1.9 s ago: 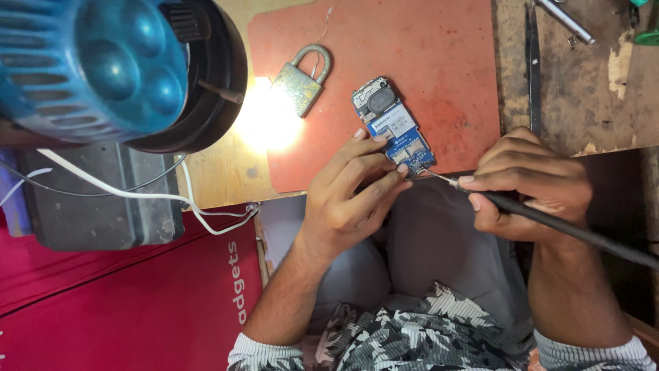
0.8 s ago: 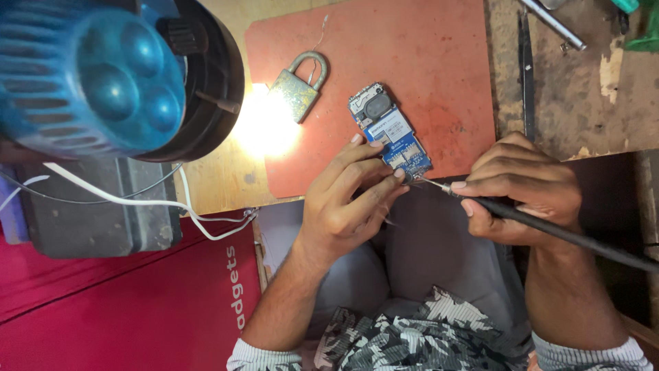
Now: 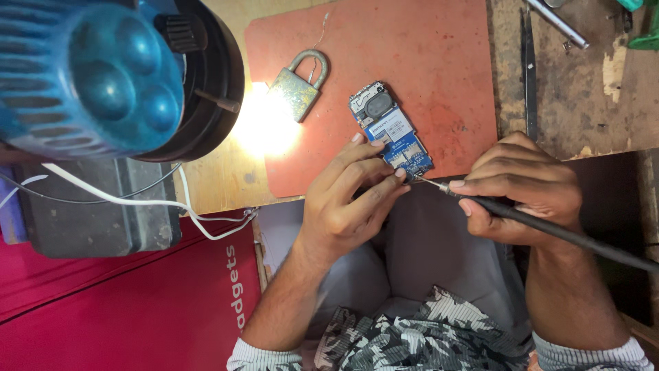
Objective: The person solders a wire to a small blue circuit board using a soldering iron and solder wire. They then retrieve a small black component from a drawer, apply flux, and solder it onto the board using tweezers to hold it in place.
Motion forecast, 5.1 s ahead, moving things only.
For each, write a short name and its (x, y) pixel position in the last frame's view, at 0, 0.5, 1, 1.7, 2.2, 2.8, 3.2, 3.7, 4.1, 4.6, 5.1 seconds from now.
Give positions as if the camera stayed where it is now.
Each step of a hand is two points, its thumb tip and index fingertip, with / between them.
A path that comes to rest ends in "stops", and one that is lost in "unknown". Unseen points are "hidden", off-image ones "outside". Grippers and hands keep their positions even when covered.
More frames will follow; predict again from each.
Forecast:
black-handled soldering iron: (537, 224) (550, 226) (552, 229) (553, 227) (555, 227) (553, 224) (553, 223) (555, 222) (557, 222) (554, 225) (551, 226)
left hand: (405, 187)/(400, 175) (412, 189)/(408, 177) (411, 192)/(408, 180) (412, 190)/(409, 178) stops
right hand: (458, 195)/(459, 185) (467, 197)/(467, 186) (472, 197)/(473, 187) (472, 195)/(473, 187) (471, 197)/(473, 185) (472, 193)/(471, 186) (471, 194)/(472, 187) (475, 190)/(476, 182) (480, 189)/(481, 183) (476, 194)/(477, 188) (473, 194)/(474, 190)

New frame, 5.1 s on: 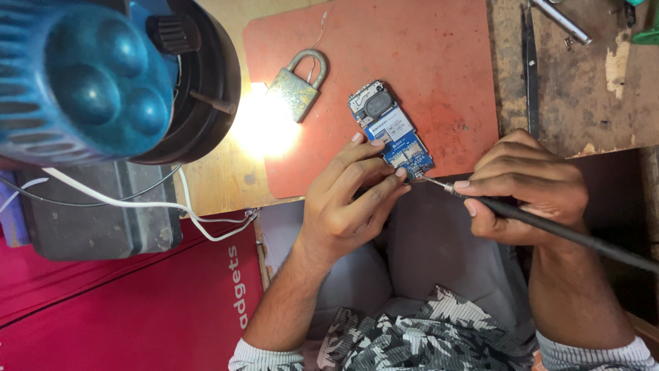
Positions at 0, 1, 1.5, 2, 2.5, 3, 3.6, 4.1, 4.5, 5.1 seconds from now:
black-handled soldering iron: (541, 223) (533, 226) (530, 226) (531, 231) (549, 233) (554, 236) (558, 237) (531, 224) (535, 225) (543, 229)
small blue circuit board: (391, 129) (387, 130) (382, 131) (379, 136) (385, 132) (385, 130) (387, 128) stops

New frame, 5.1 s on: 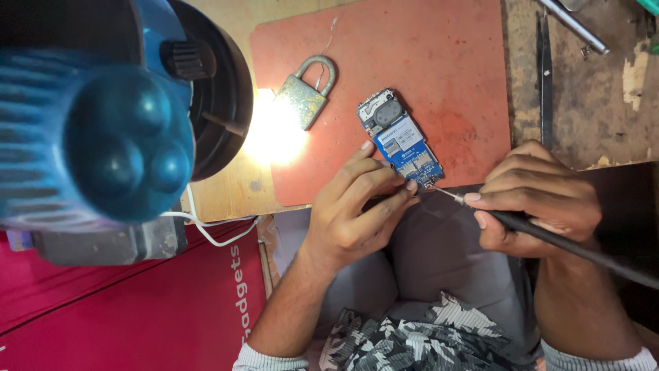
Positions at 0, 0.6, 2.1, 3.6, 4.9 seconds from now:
black-handled soldering iron: (546, 235) (538, 225) (572, 241) (535, 243) (529, 243)
piece of solder wire: (329, 43) (329, 43) hidden (410, 198) (408, 196)
left hand: (414, 196)/(412, 189) (395, 194)/(393, 185) (384, 204)/(372, 197) (400, 216)/(391, 216) (397, 216)/(391, 214)
right hand: (474, 203)/(476, 197) (486, 205)/(490, 193) (515, 218)/(515, 200) (467, 212)/(472, 201) (459, 210)/(459, 200)

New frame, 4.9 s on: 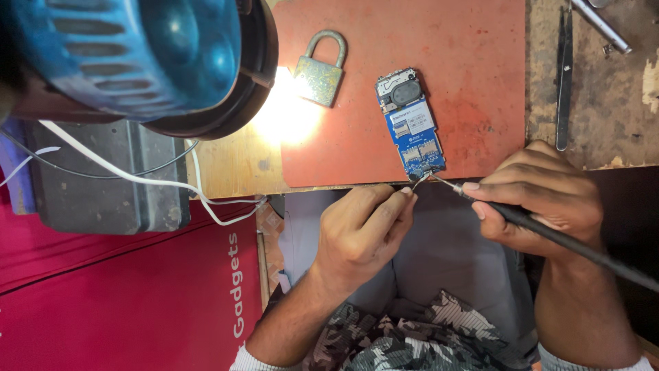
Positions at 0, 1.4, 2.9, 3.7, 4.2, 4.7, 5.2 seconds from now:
right hand: (473, 197)/(474, 185) (479, 206)/(481, 193) (469, 209)/(474, 196) (477, 193)/(479, 187) (476, 192)/(475, 184) (477, 194)/(475, 185) (483, 202)/(487, 191)

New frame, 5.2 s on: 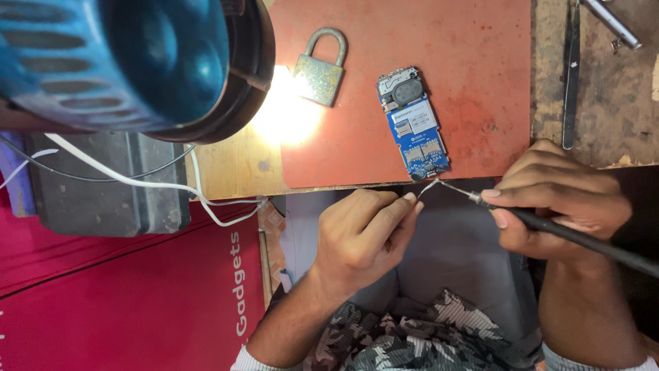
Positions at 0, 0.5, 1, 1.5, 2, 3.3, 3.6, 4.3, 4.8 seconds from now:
right hand: (489, 203)/(492, 191) (484, 195)/(486, 187) (480, 193)/(483, 187) (475, 195)/(476, 185) (471, 203)/(473, 189) (474, 196)/(478, 189) (473, 198)/(475, 188) (473, 203)/(474, 192) (473, 204)/(473, 192)

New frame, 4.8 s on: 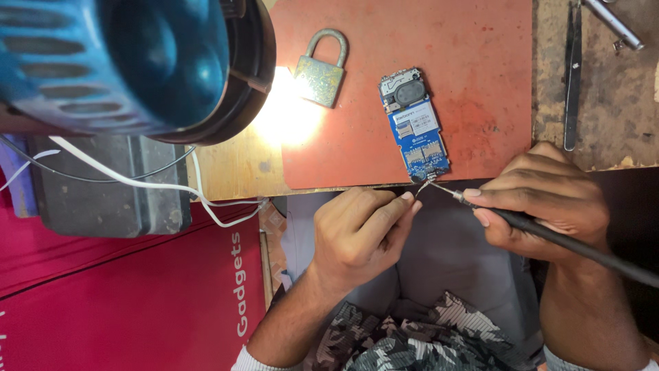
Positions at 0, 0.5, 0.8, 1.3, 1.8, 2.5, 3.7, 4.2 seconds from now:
piece of solder wire: (422, 188) (429, 194) (419, 195) (398, 173) stops
left hand: (414, 203)/(406, 200) (418, 208)/(411, 203) (405, 207)/(399, 207) (386, 190)/(378, 186) stops
right hand: (474, 206)/(475, 194) (485, 203)/(489, 193) (480, 196)/(482, 188) (477, 196)/(478, 188) (478, 196)/(481, 188) (473, 199)/(475, 187) (482, 196)/(483, 188) (470, 207)/(474, 196)

